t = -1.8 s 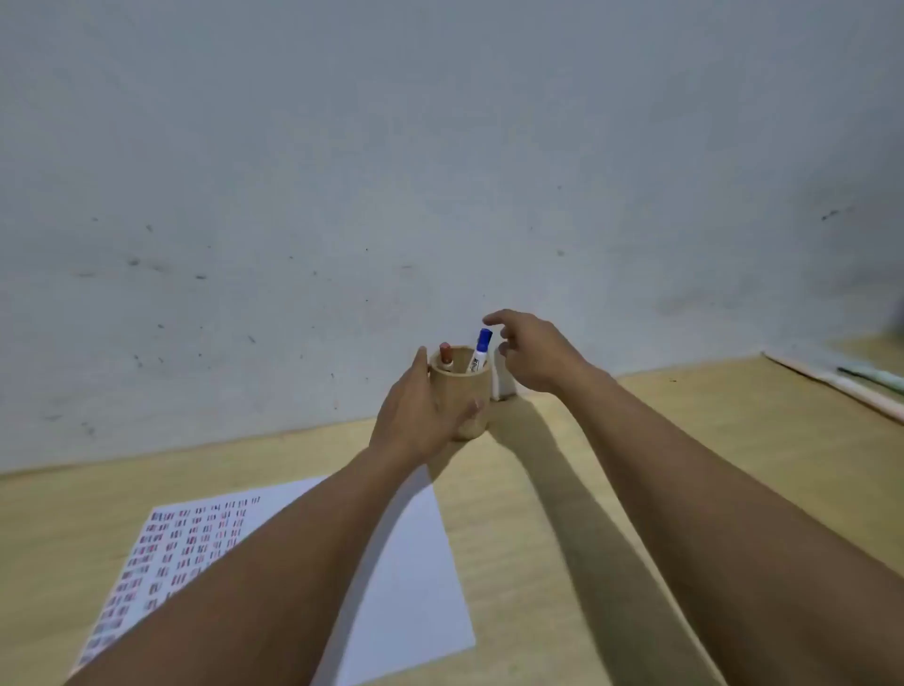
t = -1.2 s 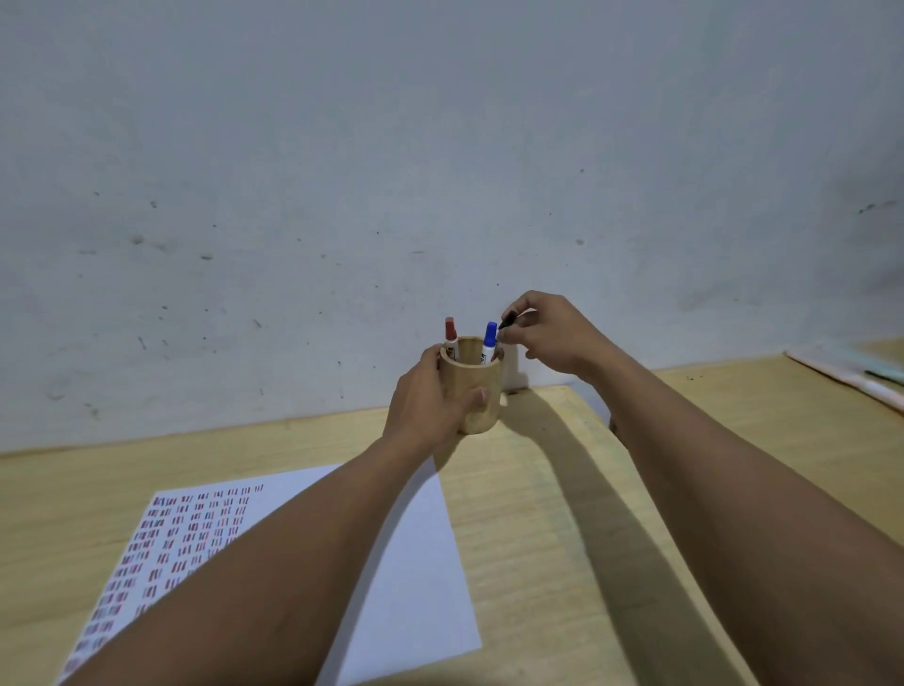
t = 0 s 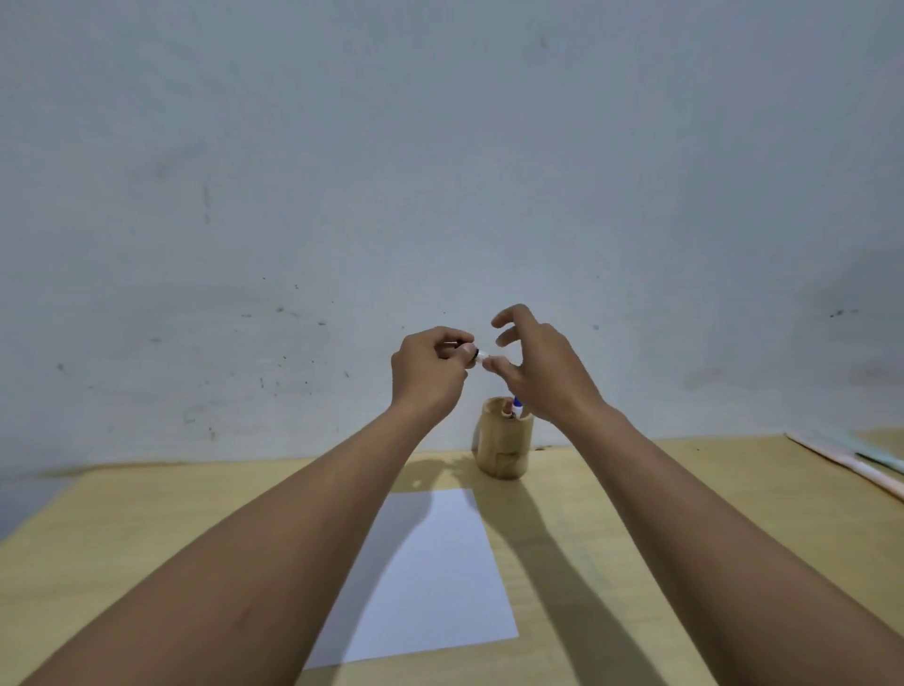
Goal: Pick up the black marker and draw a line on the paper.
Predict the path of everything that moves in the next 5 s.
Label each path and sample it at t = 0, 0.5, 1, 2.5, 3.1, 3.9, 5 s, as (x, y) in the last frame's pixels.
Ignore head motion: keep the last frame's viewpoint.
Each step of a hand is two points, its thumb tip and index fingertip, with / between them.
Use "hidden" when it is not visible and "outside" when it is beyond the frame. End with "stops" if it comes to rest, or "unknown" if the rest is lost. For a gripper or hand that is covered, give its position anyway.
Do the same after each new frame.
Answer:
black marker: (489, 359) (463, 391) (414, 413) (373, 471) (373, 471) (376, 457) (395, 432)
black marker cap: (470, 352) (406, 380) (304, 435) (229, 508) (229, 508) hidden (335, 439)
left hand: (465, 348)/(474, 344) (401, 372)/(408, 375) (303, 425)/(304, 417) (211, 541)/(211, 503) (210, 544)/(210, 504) (232, 502)/(243, 484) (331, 428)/(340, 430)
right hand: (490, 354)/(497, 326) (427, 371)/(422, 386) (378, 405)/(374, 417) (346, 488)/(350, 504) (345, 494)/(353, 513) (349, 460)/(347, 472) (368, 423)/(371, 436)

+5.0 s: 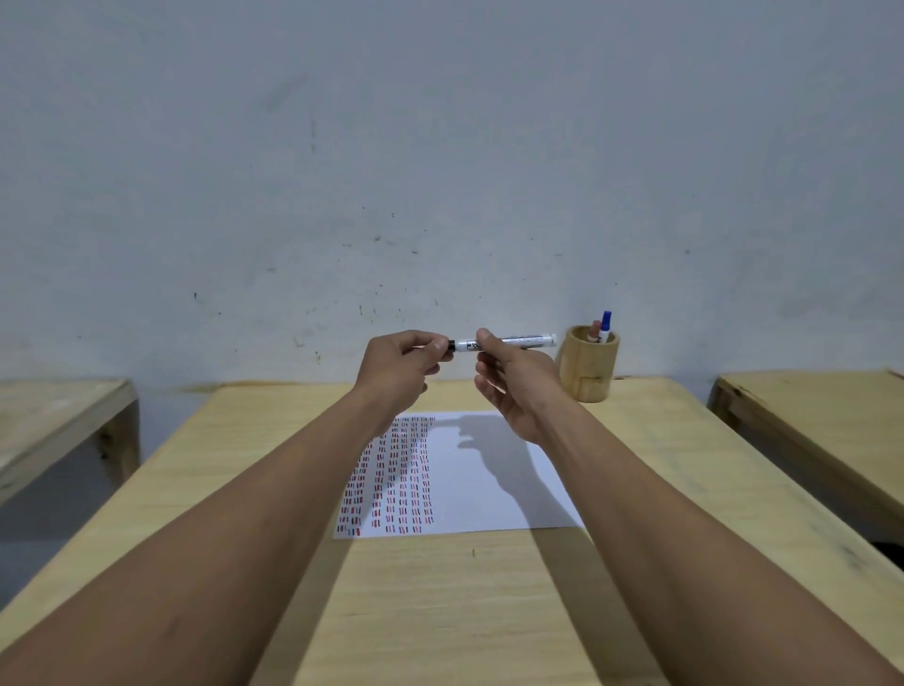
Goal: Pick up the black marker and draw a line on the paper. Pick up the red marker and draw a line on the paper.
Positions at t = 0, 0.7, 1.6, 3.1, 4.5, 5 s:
black marker: (500, 342) (548, 328) (637, 295) (577, 332) stops
black marker cap: (448, 347) (517, 312) (662, 259) (573, 318) stops
red marker: hidden hidden hidden (586, 334) (550, 296) (513, 314)
red marker cap: (595, 328) (595, 328) (595, 328) (586, 325) (497, 286) (438, 313)
left hand: (443, 338)/(450, 340) (514, 297)/(518, 299) (608, 375)/(569, 335) (578, 378)/(578, 348) (498, 282)/(500, 282) (439, 304)/(440, 313)
right hand: (474, 334)/(478, 346) (542, 336)/(538, 325) (650, 280)/(650, 274) (583, 322)/(585, 336) (528, 278)/(512, 308) (479, 309)/(470, 314)

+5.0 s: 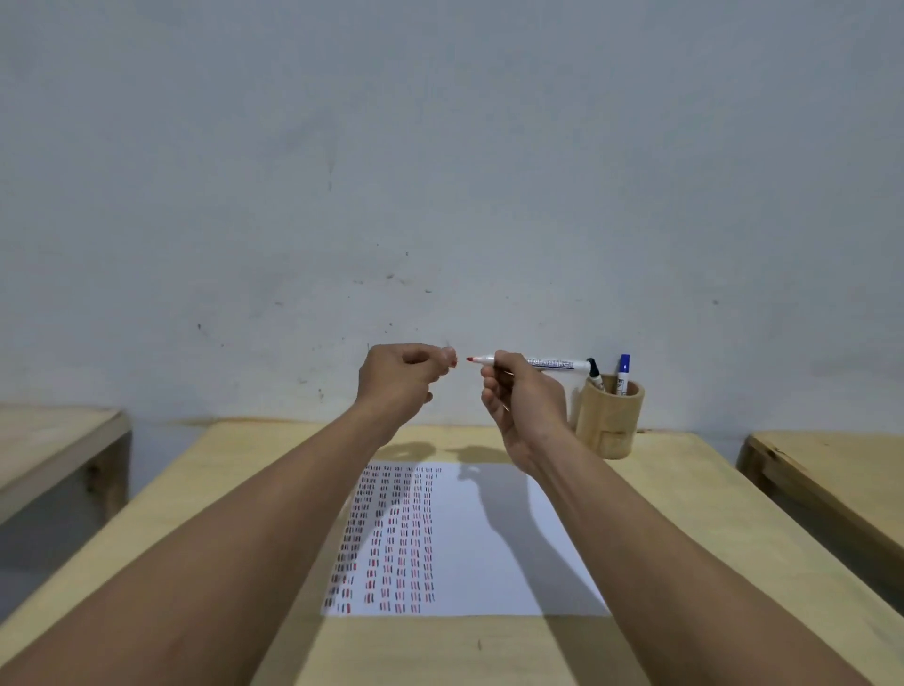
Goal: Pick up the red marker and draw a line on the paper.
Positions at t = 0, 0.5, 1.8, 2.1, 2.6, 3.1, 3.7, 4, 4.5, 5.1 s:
red marker: (531, 364) (494, 392) (480, 439) (480, 440) (486, 435) (479, 416) (484, 408) (501, 401) (530, 392) (583, 377)
red marker cap: (451, 359) hidden (342, 455) (342, 455) (342, 455) (368, 439) (404, 417) (438, 407) (474, 387) (560, 346)
left hand: (452, 350)/(453, 359) (342, 442)/(353, 436) (332, 497)/(326, 462) (332, 498)/(327, 462) (328, 493)/(324, 464) (335, 455)/(347, 442) (401, 409)/(404, 411) (430, 401)/(437, 401) (469, 380)/(474, 382) (545, 333)/(558, 342)
right hand: (494, 356)/(484, 362) (457, 395)/(452, 400) (452, 455)/(456, 475) (453, 457)/(459, 477) (457, 450)/(458, 469) (459, 418)/(452, 428) (461, 405)/(457, 413) (476, 396)/(472, 405) (503, 381)/(505, 391) (576, 379)/(574, 384)

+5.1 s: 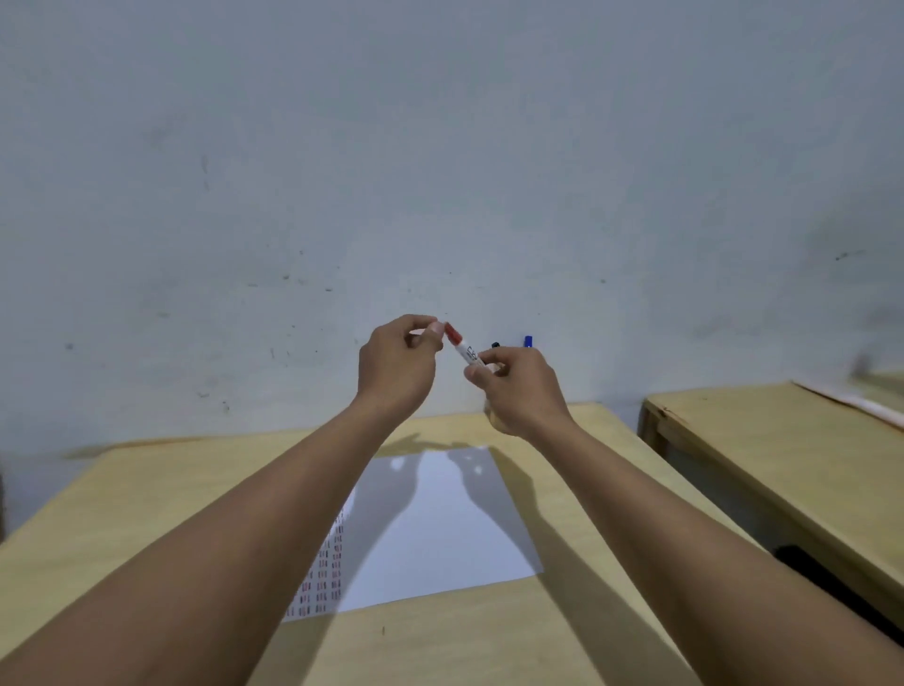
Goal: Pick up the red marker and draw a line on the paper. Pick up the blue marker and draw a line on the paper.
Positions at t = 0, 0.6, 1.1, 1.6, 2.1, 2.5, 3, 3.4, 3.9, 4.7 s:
red marker: (476, 361) (541, 327) (507, 364) stops
red marker cap: (452, 334) (554, 288) (506, 349) stops
blue marker: hidden hidden hidden (527, 359) (538, 337) (501, 324) (450, 354) (443, 358) (411, 382) (393, 405)
blue marker cap: (527, 341) (527, 341) (527, 341) (526, 344) (544, 303) (485, 301) (411, 345) (385, 352) (305, 410) (247, 470)
left hand: (434, 322)/(447, 330) (521, 392)/(490, 364) (523, 397)/(504, 371) (530, 399)/(502, 368) (523, 394)/(486, 366) (457, 330)/(450, 320) (403, 343)/(416, 337) (375, 346)/(385, 347) (304, 397)/(300, 399) (230, 478)/(217, 454)
right hand: (469, 364)/(468, 368) (543, 316)/(545, 309) (525, 362)/(522, 371) (527, 368)/(530, 366) (539, 319)/(544, 314) (498, 315)/(491, 306) (445, 343)/(446, 338) (403, 343)/(399, 358) (374, 377)/(369, 390) (360, 419)/(356, 429)

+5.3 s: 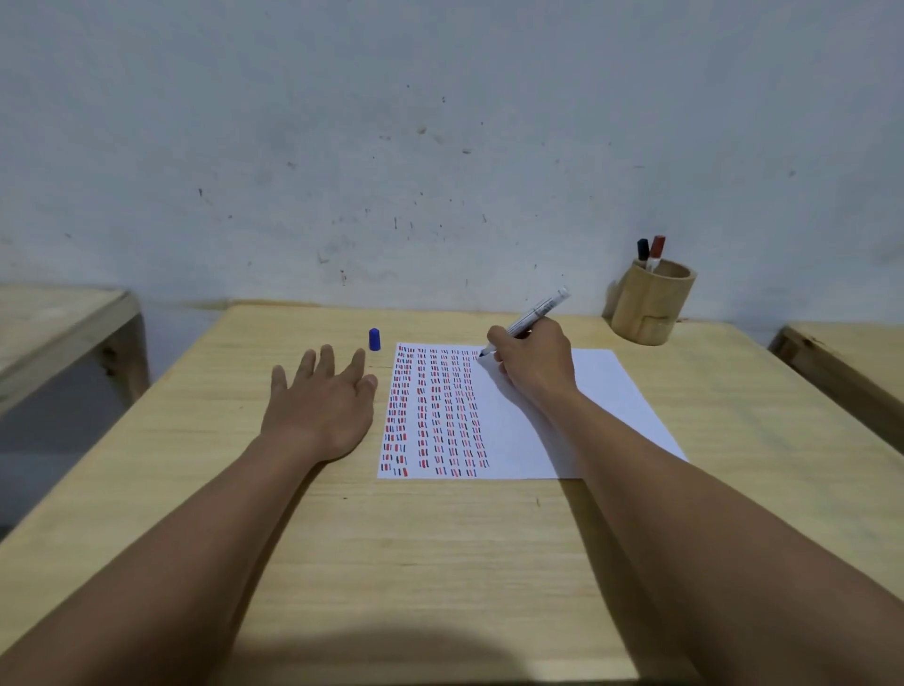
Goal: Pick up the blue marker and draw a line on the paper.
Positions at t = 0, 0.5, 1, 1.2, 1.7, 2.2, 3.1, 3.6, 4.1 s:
blue marker: (527, 322) (524, 322) (531, 321) (537, 306) (535, 298) (582, 275) (623, 267) (680, 247) (707, 227)
blue marker cap: (374, 339) (374, 339) (374, 339) (374, 339) (413, 319) (506, 282) (573, 250) (670, 195) (733, 186)
left hand: (366, 375)/(357, 345) (369, 375)/(357, 344) (367, 373)/(353, 348) (365, 339)/(346, 309) (400, 309)/(411, 314) (496, 274)/(501, 277) (565, 234)/(574, 239) (610, 221)/(619, 227) (677, 306)/(638, 276)
right hand: (498, 334)/(499, 352) (496, 338)/(498, 357) (501, 333)/(498, 349) (499, 311)/(504, 327) (511, 295)/(509, 306) (552, 268)/(554, 278) (607, 253)/(608, 258) (671, 232)/(666, 254) (720, 207)/(721, 200)

